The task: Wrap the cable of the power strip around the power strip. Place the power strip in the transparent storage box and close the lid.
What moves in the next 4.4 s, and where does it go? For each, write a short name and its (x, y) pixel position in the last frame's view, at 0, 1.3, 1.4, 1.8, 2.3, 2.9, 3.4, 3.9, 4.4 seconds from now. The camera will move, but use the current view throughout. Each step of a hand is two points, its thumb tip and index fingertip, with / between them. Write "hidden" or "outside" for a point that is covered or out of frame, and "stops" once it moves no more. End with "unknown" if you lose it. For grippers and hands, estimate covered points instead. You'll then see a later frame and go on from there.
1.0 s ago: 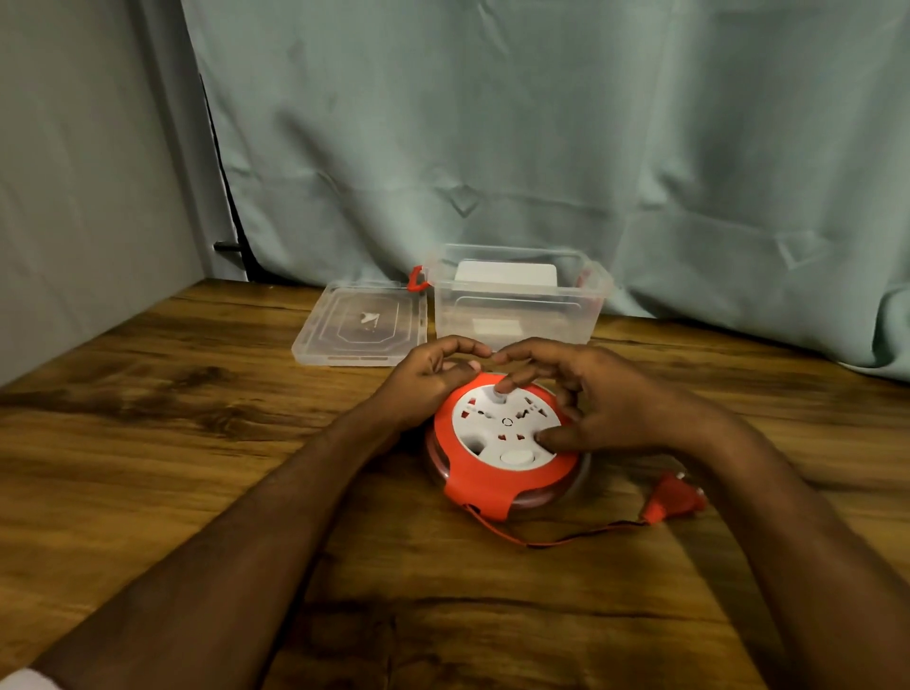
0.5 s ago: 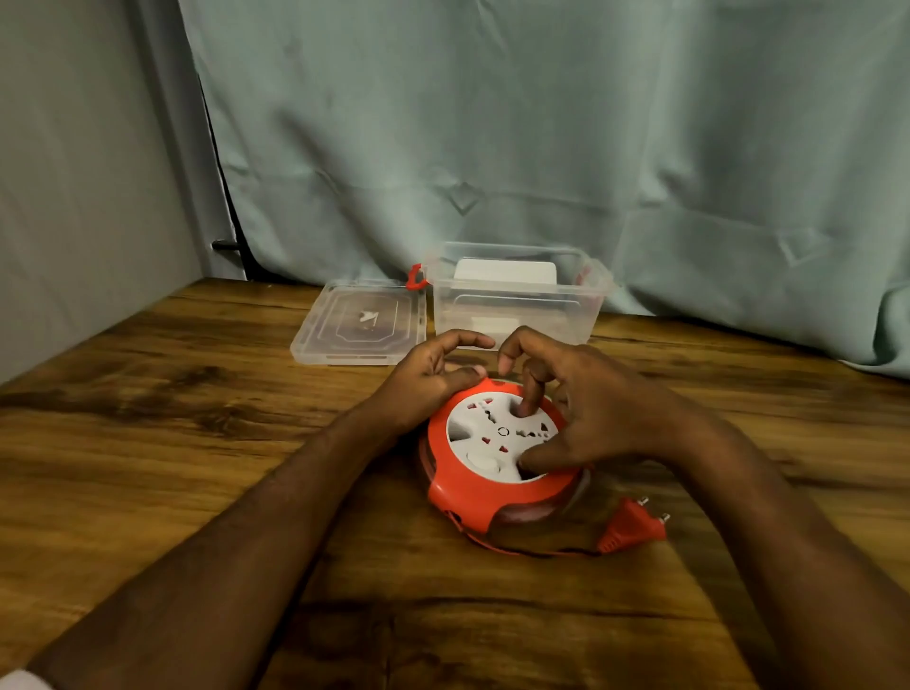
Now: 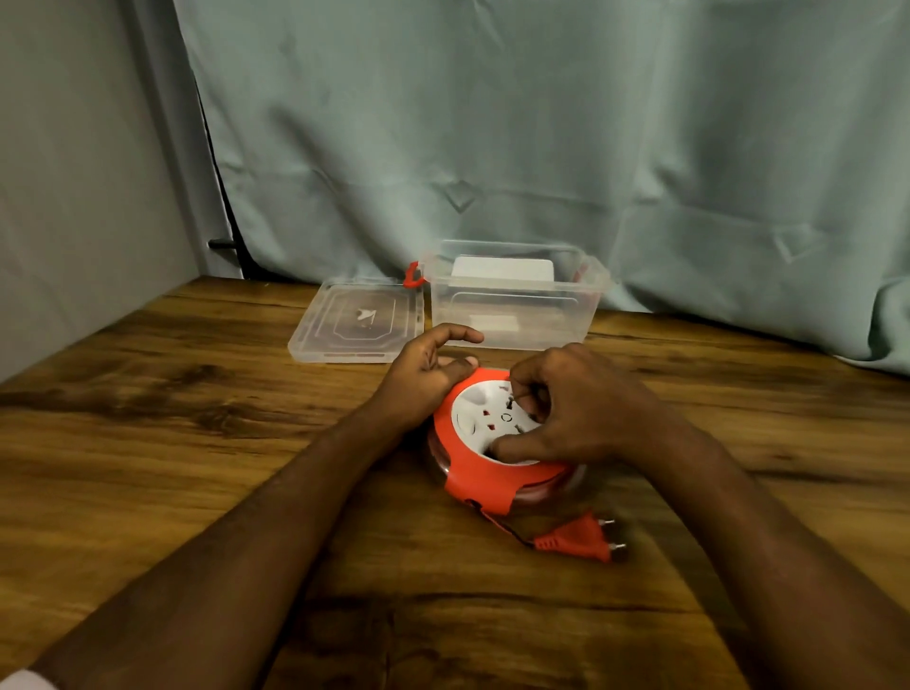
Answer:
red and white round power strip reel: (505, 437) (502, 440) (502, 442) (517, 478) (530, 528) (530, 528) (530, 528) (531, 520) (648, 257)
transparent storage box: (512, 296) (512, 296) (512, 296) (512, 296) (512, 296) (525, 317) (532, 367) (528, 366) (526, 372)
left hand: (474, 360)/(483, 338) (472, 363)/(483, 352) (471, 363)/(482, 355) (496, 398)/(502, 389) (477, 359)/(482, 339) (466, 354)/(447, 286) (451, 404)/(415, 324) (448, 401)/(425, 338) (455, 398)/(428, 334)
right hand: (492, 450)/(543, 418) (491, 459)/(522, 400) (491, 461)/(522, 409) (499, 405)/(514, 414) (567, 327)/(585, 311) (586, 348)/(620, 320) (611, 424)/(683, 375) (565, 489)/(580, 495) (656, 208)/(646, 104)

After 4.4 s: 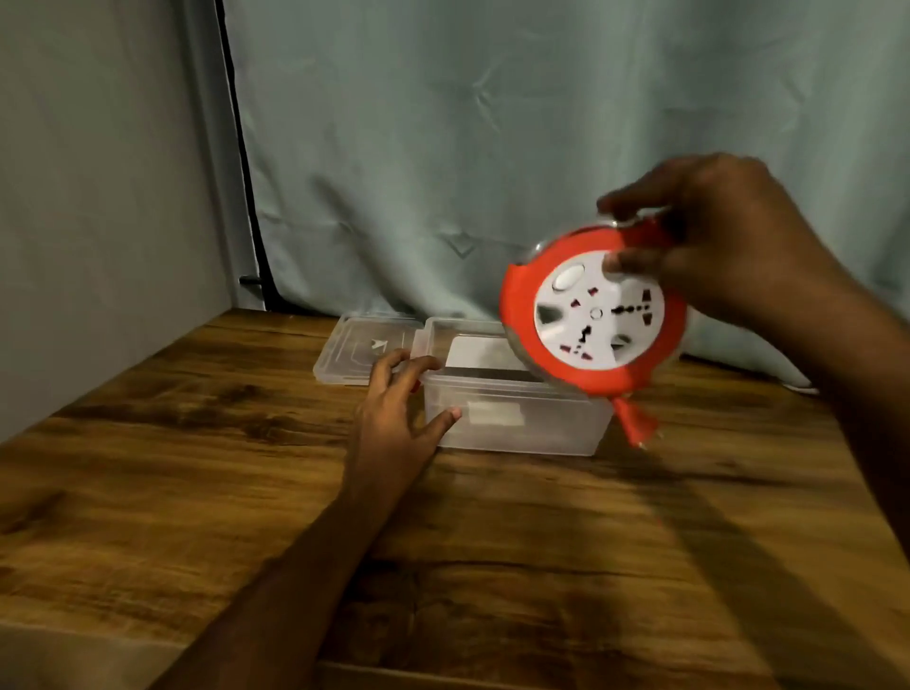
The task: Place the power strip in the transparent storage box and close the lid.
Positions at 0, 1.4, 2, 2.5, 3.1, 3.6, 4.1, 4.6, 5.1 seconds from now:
red and white round power strip reel: (596, 310) (494, 380) stops
transparent box lid: (370, 349) (370, 349) (377, 346) (372, 187) (505, 353) stops
left hand: (462, 411)/(440, 360) (463, 406)/(435, 360) (375, 381)/(377, 376) (249, 140)/(278, 160) (426, 328)/(414, 323) (435, 320)/(434, 311) (423, 321)/(434, 314) (425, 324)/(434, 345) (428, 323)/(402, 332)
right hand: (605, 274)/(597, 206) (614, 319)/(637, 309) (615, 365)/(623, 351) (613, 365)/(623, 347) (634, 352)/(617, 345) (601, 348)/(610, 350) (584, 336)/(565, 323) (579, 339)/(601, 346) (596, 330)/(621, 333)

